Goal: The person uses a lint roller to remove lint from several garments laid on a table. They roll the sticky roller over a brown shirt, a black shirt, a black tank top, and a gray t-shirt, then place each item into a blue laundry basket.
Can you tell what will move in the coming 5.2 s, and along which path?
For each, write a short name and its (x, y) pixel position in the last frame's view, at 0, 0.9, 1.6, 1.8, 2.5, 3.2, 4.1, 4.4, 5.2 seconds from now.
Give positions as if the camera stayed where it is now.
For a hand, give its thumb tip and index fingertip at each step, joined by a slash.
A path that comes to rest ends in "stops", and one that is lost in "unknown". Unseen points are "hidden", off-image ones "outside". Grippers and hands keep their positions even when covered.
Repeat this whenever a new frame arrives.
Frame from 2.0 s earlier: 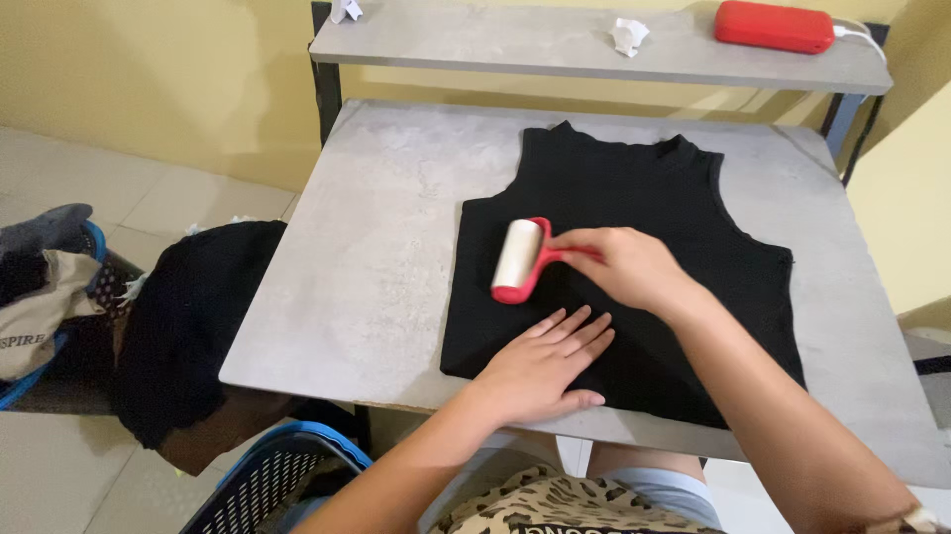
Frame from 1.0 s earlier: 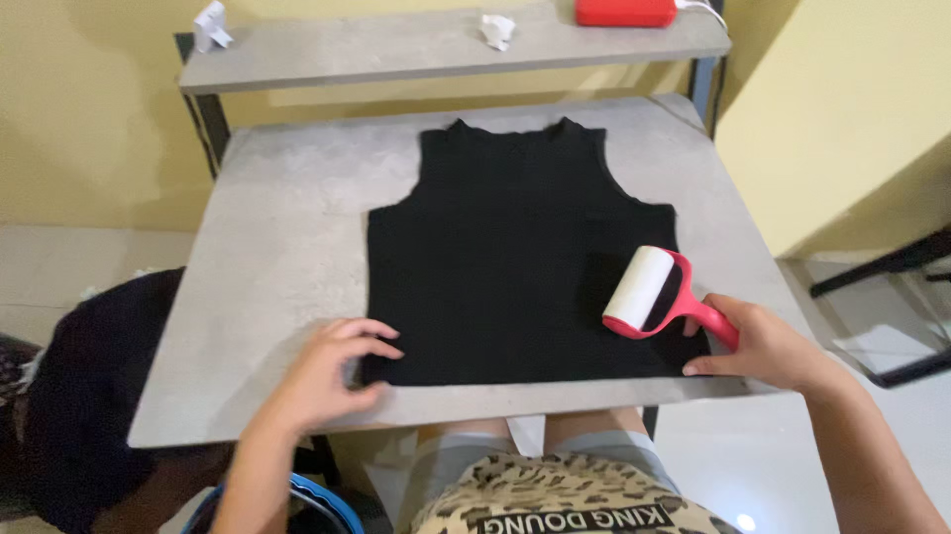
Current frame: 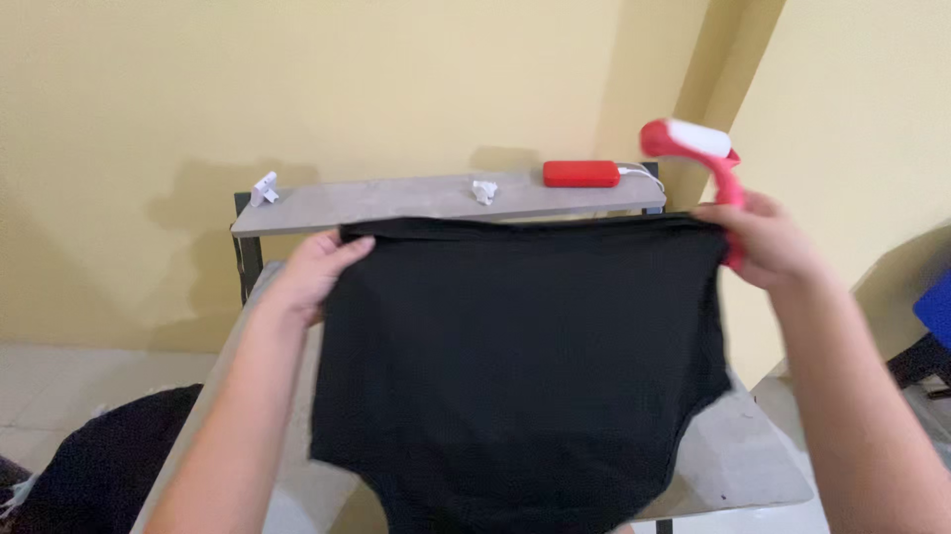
red lint roller with white roll: (709, 163) (576, 261) (617, 234) (713, 139) (839, 36) (641, 215) (573, 241) (551, 239) (452, 279)
black tank top: (517, 386) (522, 407) (506, 396) (480, 324) (513, 301) (530, 381) (530, 380) (517, 377) (517, 378)
left hand: (368, 244)/(377, 240) (421, 316)/(409, 294) (365, 270)/(371, 269) (326, 180)/(344, 187) (281, 104)/(314, 115) (397, 269)/(393, 276) (393, 385)/(380, 369) (391, 320)/(381, 313) (401, 311)/(396, 282)
right hand: (706, 211)/(702, 204) (583, 293)/(594, 278) (604, 274)/(620, 260) (674, 196)/(686, 183) (771, 125)/(787, 104) (625, 255)/(640, 251) (577, 271)/(590, 260) (559, 265)/(574, 258) (459, 265)/(484, 274)

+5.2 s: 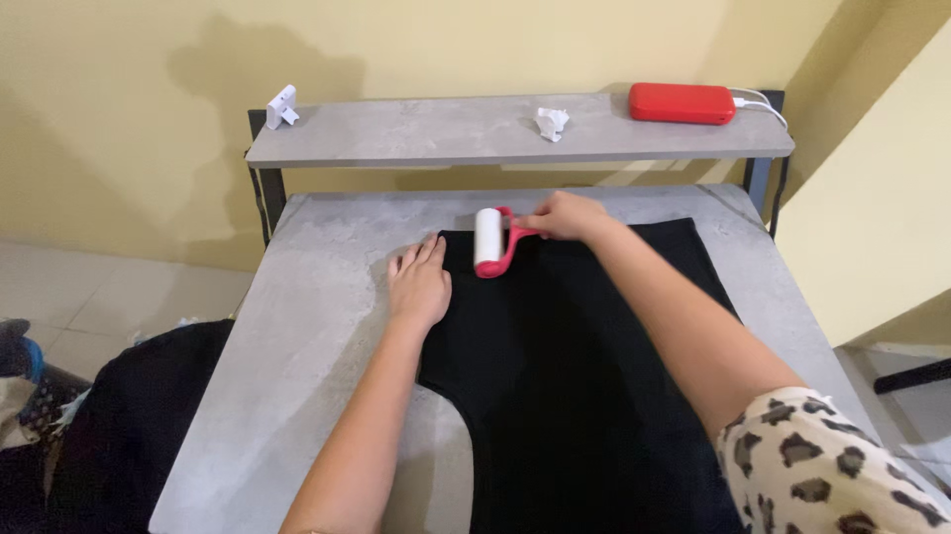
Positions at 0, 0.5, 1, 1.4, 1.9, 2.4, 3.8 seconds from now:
red lint roller with white roll: (504, 239) (658, 240) (703, 241) (487, 279) (607, 275) (793, 282) (727, 318)
left hand: (443, 273)/(438, 237) (435, 274)/(433, 239) (439, 272)/(436, 244) (441, 287)/(445, 258) (439, 286)/(443, 258) (436, 287)/(439, 260) (427, 326)/(434, 291)
right hand: (515, 224)/(542, 235) (674, 224)/(707, 237) (726, 229)/(753, 240) (499, 263)/(526, 273) (622, 262)/(661, 278) (804, 269)/(849, 286) (749, 302)/(777, 325)

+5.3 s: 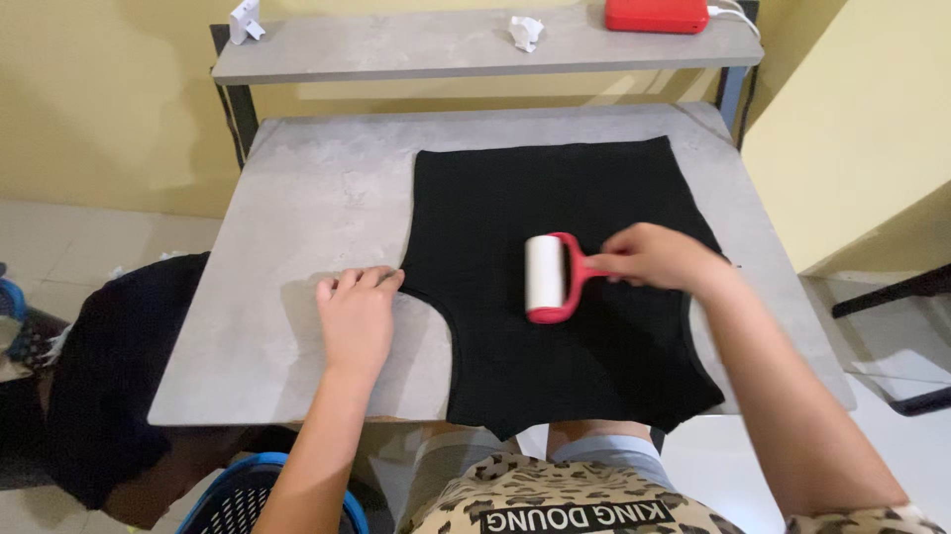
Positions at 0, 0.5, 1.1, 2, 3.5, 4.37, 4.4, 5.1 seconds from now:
red lint roller with white roll: (565, 273) (597, 264) (717, 290) (609, 332) (793, 333) (540, 305) (527, 316) (731, 284)
left hand: (385, 293)/(396, 273) (479, 287)/(458, 249) (502, 309)/(472, 257) (487, 315)/(480, 276) (508, 313)/(503, 272) (436, 290)/(458, 261) (432, 291)/(456, 261) (440, 295)/(447, 275)
right hand: (586, 264)/(606, 279) (628, 255)/(641, 271) (747, 278)/(762, 301) (626, 322)/(654, 339) (841, 329)/(843, 336) (566, 313)/(587, 315) (551, 315)/(575, 325) (744, 331)/(760, 335)

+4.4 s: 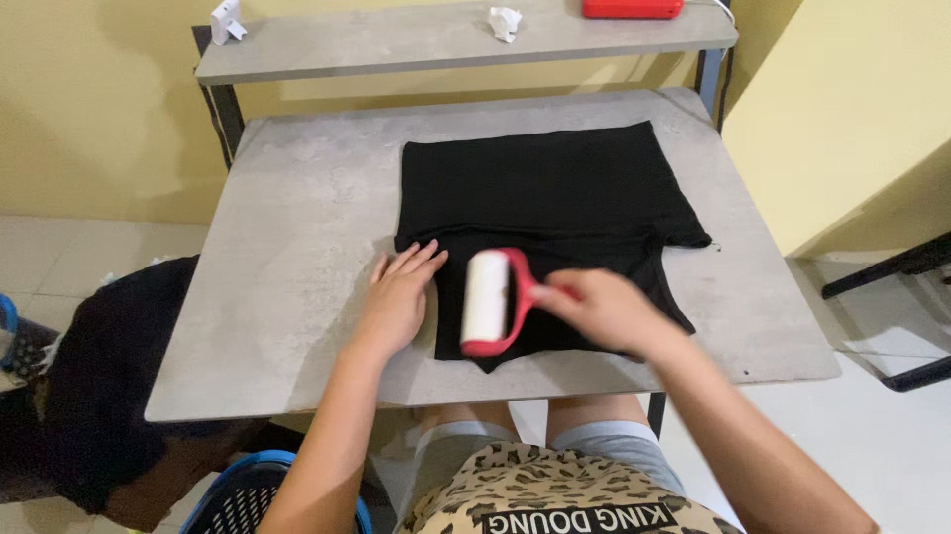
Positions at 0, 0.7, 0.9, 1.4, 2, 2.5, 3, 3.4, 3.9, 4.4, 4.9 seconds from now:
red lint roller with white roll: (508, 298) (704, 263) (733, 264) (800, 303) stops
black tank top: (550, 237) (550, 237) (542, 243) (447, 294) (189, 441) outside (129, 358) stops
purplish-gray t-shirt: hidden hidden hidden hidden hidden hidden outside outside outside outside (294, 481)
left hand: (419, 284)/(442, 253) (427, 287)/(433, 267) (416, 291)/(423, 277) (359, 260)/(351, 245) (60, 474)/(15, 434) outside (171, 466)/(155, 443) outside outside outside (253, 459)/(229, 403)
right hand: (534, 299)/(560, 309) (724, 307)/(740, 311) (734, 294)/(754, 299) (473, 352)/(494, 278) (177, 331)/(157, 334) outside (200, 407)/(166, 395) (259, 514)/(245, 512) outside outside/(235, 520) (316, 387)/(329, 367)

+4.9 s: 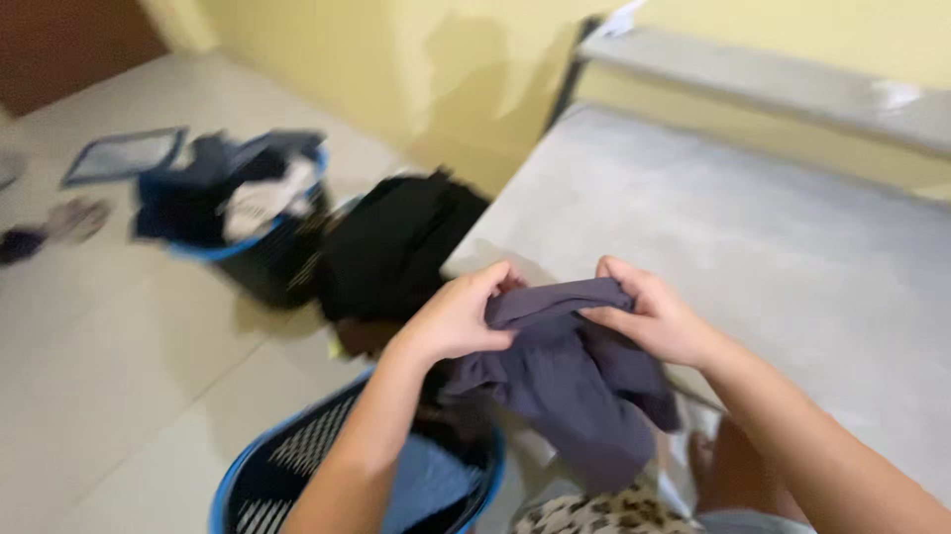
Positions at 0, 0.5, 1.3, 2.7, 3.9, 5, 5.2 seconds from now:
purplish-gray t-shirt: (562, 371) (793, 385) outside outside outside (843, 343) (814, 353)
left hand: (515, 341)/(518, 291) (644, 268)/(646, 261) (732, 211)/(746, 202) outside (920, 32)/outside (697, 155)/(713, 163) (692, 180)/(713, 183)
right hand: (587, 314)/(604, 304) outside outside outside outside outside outside

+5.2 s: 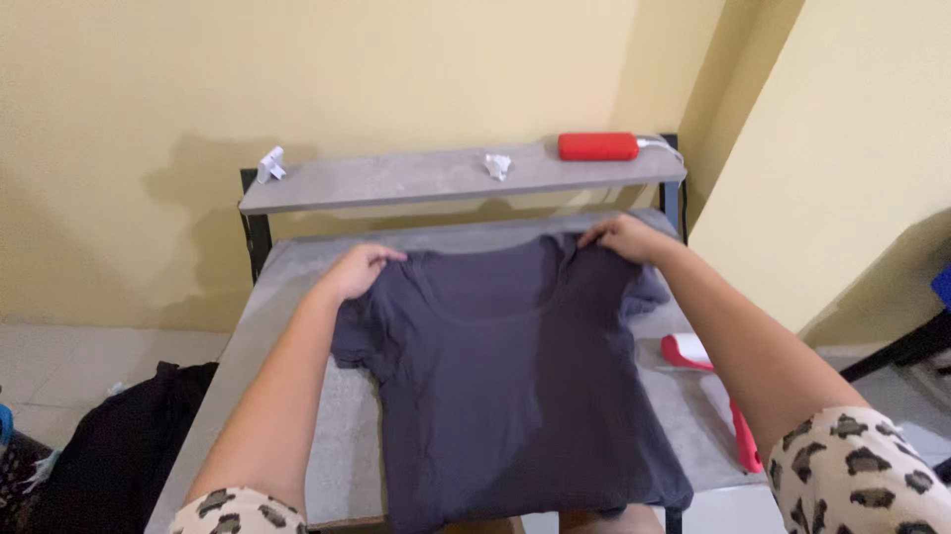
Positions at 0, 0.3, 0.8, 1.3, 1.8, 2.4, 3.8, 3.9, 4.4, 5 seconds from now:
red lint roller with white roll: (704, 365) (704, 365) (704, 365) (736, 296) (513, 260) (556, 262) (660, 223) (662, 236) (704, 222) (658, 219)
purplish-gray t-shirt: (508, 378) (498, 394) (515, 373) (515, 373) (515, 373) (515, 373) (515, 373) (521, 359) (515, 362) (509, 374)
left hand: (385, 264)/(404, 259) (408, 284)/(418, 256) (602, 318)/(605, 289) (615, 296)/(617, 277) (464, 294)/(457, 269) (463, 293)/(457, 266) (564, 268)/(553, 240) (568, 262)/(546, 245) (555, 245)/(545, 236) (566, 269)/(563, 240)
right hand: (598, 244)/(581, 244) (600, 253)/(590, 228) (702, 404)/(734, 403) (741, 334)/(750, 334) (532, 257)/(548, 261) (578, 250)/(584, 248) (662, 256)/(678, 264) (651, 272)/(680, 273) (668, 265)/(696, 269) (656, 247)/(672, 264)

